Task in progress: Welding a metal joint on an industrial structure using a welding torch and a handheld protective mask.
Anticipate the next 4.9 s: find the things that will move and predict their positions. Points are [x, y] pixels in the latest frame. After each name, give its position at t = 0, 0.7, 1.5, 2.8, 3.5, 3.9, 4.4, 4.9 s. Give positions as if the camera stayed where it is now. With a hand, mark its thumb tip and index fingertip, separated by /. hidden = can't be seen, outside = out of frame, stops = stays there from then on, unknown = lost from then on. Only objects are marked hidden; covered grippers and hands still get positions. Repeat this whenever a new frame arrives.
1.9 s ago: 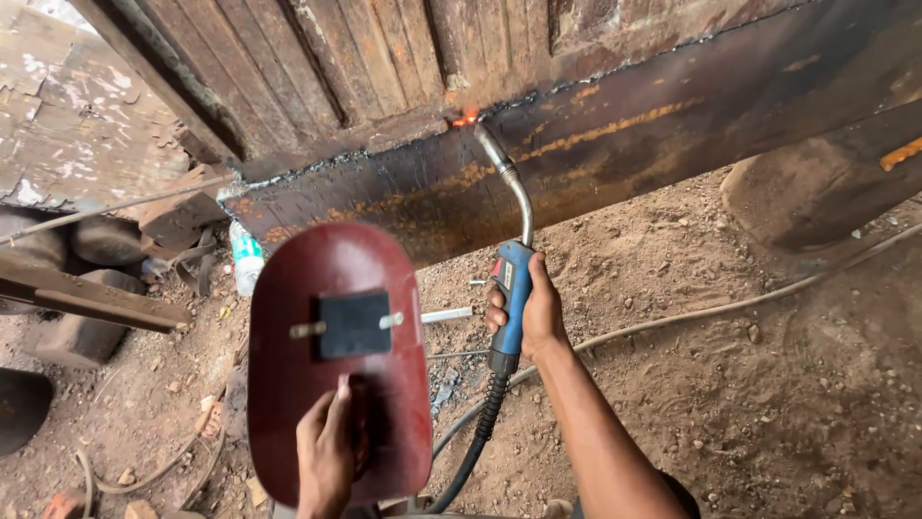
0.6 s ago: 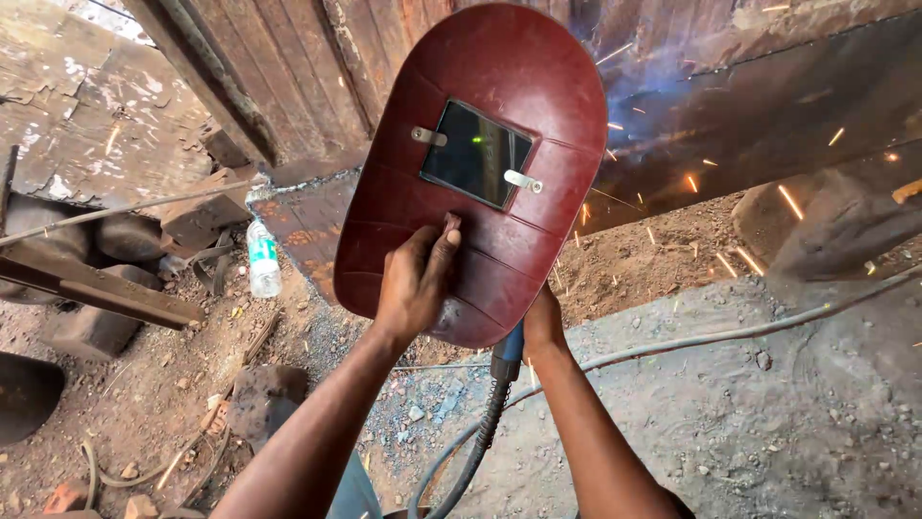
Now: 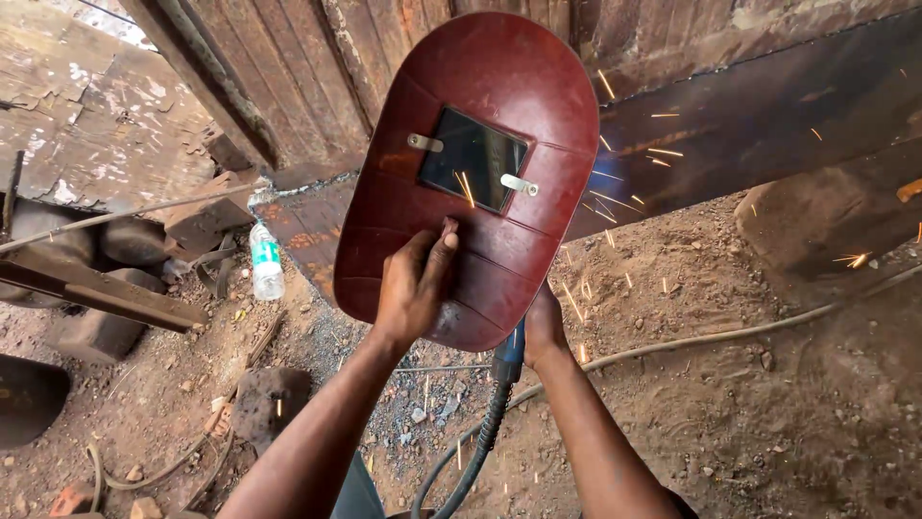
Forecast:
dark red handheld welding mask: [467, 182] [465, 184] [461, 188] [350, 415] [297, 435] [300, 433] [328, 240] [471, 191]
blue-handled welding torch: [511, 346] [509, 348] [509, 349] [572, 298] [533, 334] [530, 322] [529, 302] [520, 343]
left hand: [451, 232]/[450, 245] [452, 236]/[450, 259] [448, 239]/[448, 264] [350, 423]/[357, 451] [303, 440]/[319, 459] [306, 443]/[321, 462] [337, 282]/[353, 318] [460, 233]/[455, 249]
right hand: [526, 269]/[501, 267] [524, 271]/[501, 272] [530, 270]/[503, 268] [607, 263]/[553, 280] [538, 303]/[523, 291] [546, 290]/[525, 284] [547, 269]/[526, 267] [542, 266]/[528, 273]

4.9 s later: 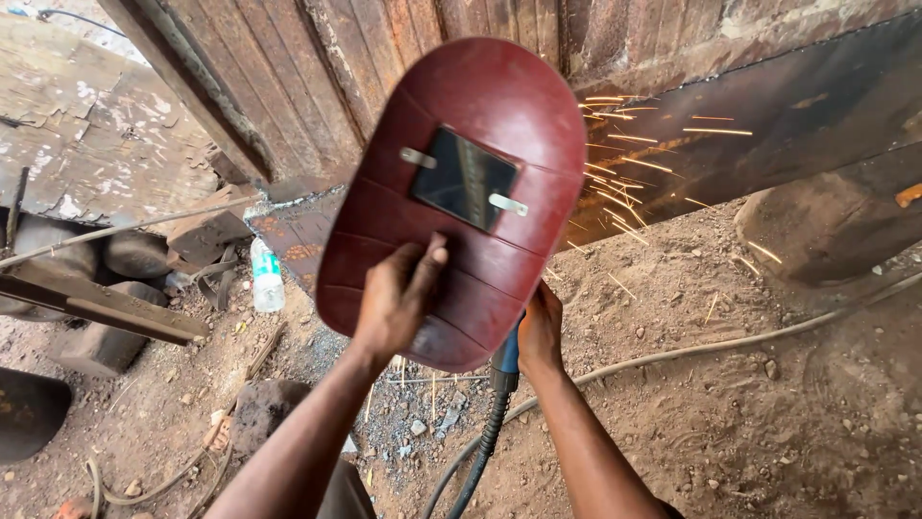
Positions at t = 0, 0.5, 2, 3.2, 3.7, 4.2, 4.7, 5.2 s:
dark red handheld welding mask: [452, 205] [464, 208] [463, 215] [465, 212] [311, 164] [287, 177] [346, 173] [495, 181]
blue-handled welding torch: [507, 353] [508, 364] [505, 368] [504, 370] [506, 306] [530, 295] [525, 295] [519, 351]
left hand: [441, 245]/[439, 261] [455, 252]/[450, 273] [454, 252]/[448, 273] [456, 251]/[451, 275] [335, 210]/[355, 240] [310, 215]/[336, 242] [362, 219]/[373, 248] [476, 239]/[463, 242]
right hand: [528, 278]/[515, 284] [524, 287]/[514, 286] [522, 285]/[507, 286] [516, 285]/[501, 286] [524, 275]/[504, 271] [553, 263]/[533, 256] [550, 263]/[529, 260] [554, 270]/[536, 270]

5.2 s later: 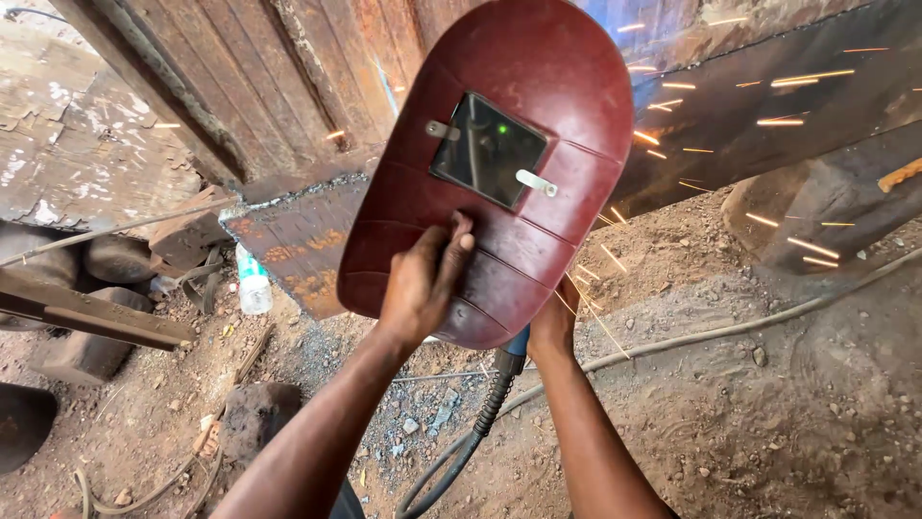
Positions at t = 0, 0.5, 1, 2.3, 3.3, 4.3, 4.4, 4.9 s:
dark red handheld welding mask: [486, 173] [482, 177] [479, 177] [328, 149] [447, 171] [460, 174] stops
blue-handled welding torch: [516, 345] [515, 346] [517, 346] [516, 295] [515, 324] [511, 343] stops
left hand: [467, 233]/[454, 237] [466, 240]/[452, 250] [464, 239]/[448, 252] [355, 196]/[368, 225] [436, 232]/[427, 243] [448, 237]/[436, 253] stops

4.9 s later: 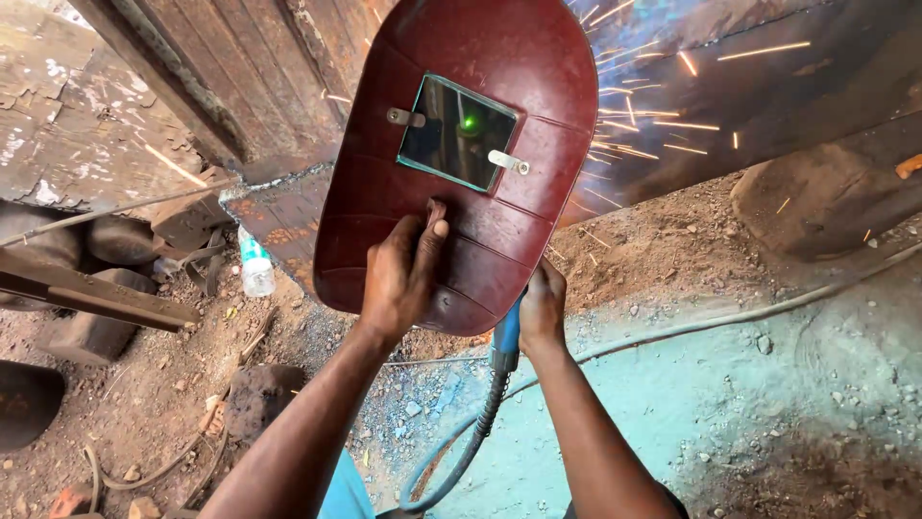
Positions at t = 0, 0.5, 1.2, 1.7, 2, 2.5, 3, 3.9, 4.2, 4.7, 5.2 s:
dark red handheld welding mask: [455, 159] [442, 157] [316, 207] [410, 157] [475, 163] [486, 164] [482, 167] [284, 327] [303, 364] [343, 366] [331, 376]
blue-handled welding torch: [507, 329] [510, 321] [527, 286] [530, 280] [524, 327] [523, 334] [520, 337] [531, 291] [551, 301] [546, 341] [540, 341]
left hand: [442, 222]/[429, 244] [431, 218]/[423, 233] [332, 250]/[351, 278] [404, 214]/[412, 237] [456, 226]/[445, 234] [469, 230]/[454, 239] [465, 231]/[453, 241] [293, 351]/[318, 375] [311, 391]/[327, 401] [356, 378]/[364, 394] [344, 376]/[348, 402]
right hand: [529, 255]/[510, 256] [528, 255]/[510, 250] [550, 255]/[528, 247] [553, 247]/[531, 245] [554, 246]/[536, 244] [551, 251]/[535, 250] [545, 258]/[531, 259] [554, 257]/[529, 251] [576, 267]/[552, 260] [564, 302]/[557, 291] [559, 308]/[549, 295]

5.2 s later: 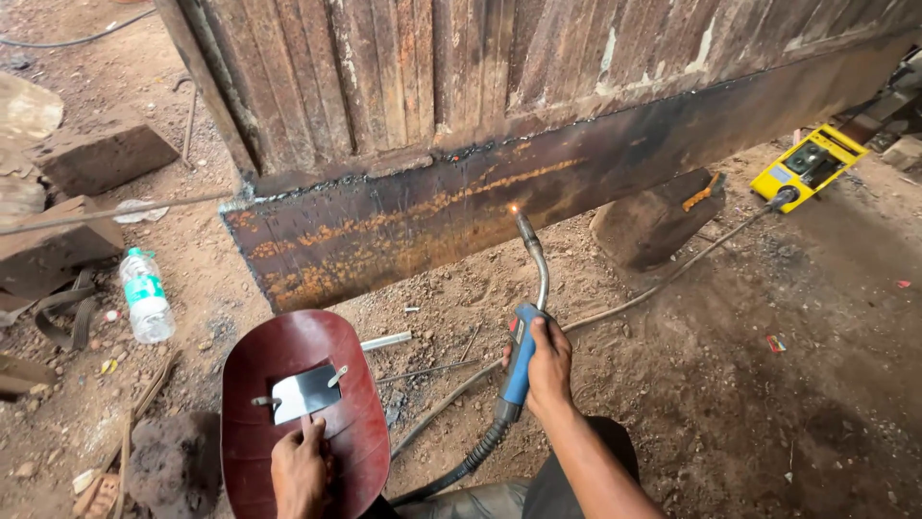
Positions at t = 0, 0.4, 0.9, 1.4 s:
dark red handheld welding mask: [304, 421] [318, 367] [304, 231] [350, 218]
blue-handled welding torch: [521, 349] [495, 300] stops
left hand: [320, 418]/[327, 446] [326, 378]/[341, 404] [323, 273]/[336, 301] [356, 266]/[366, 289]
right hand: [537, 318]/[522, 309] [512, 264]/[493, 262] [506, 263]/[488, 266] [505, 260]/[486, 264]

